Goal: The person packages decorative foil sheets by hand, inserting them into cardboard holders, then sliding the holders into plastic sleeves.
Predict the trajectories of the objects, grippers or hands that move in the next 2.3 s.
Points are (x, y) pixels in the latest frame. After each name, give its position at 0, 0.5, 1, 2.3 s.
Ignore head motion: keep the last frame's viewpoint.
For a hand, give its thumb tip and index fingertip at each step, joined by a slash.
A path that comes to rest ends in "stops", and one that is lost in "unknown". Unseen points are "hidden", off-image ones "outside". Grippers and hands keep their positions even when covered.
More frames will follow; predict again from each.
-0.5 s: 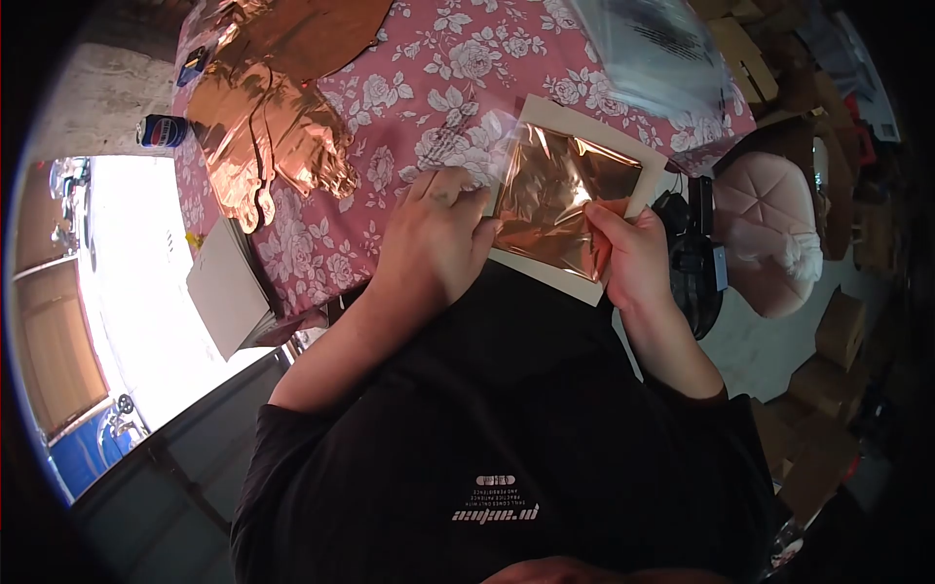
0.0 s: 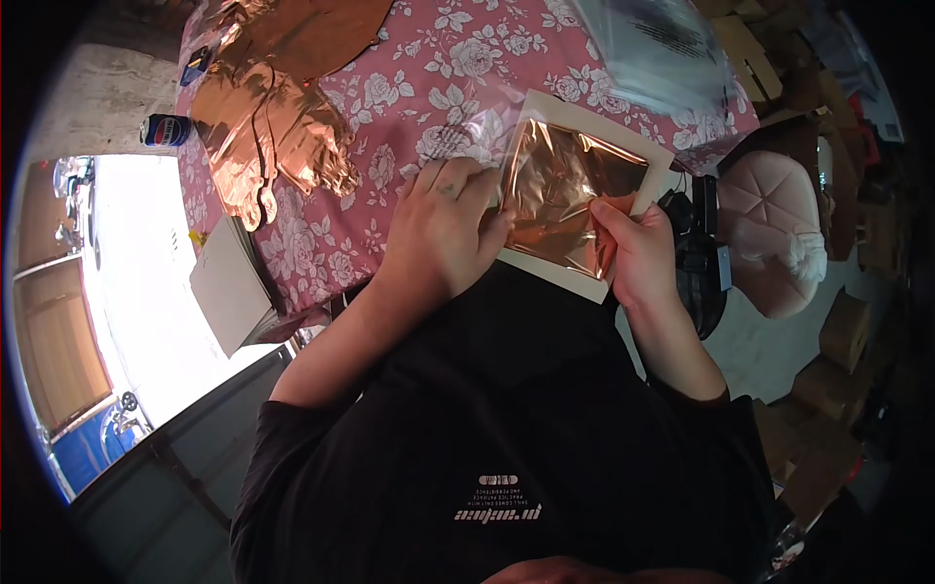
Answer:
clear plastic sleeve: (475, 134) (478, 133) (458, 108) (449, 118)
left hand: (499, 211)/(497, 182) (487, 187)/(481, 186) (473, 205)/(475, 183) (464, 202)/(465, 182)

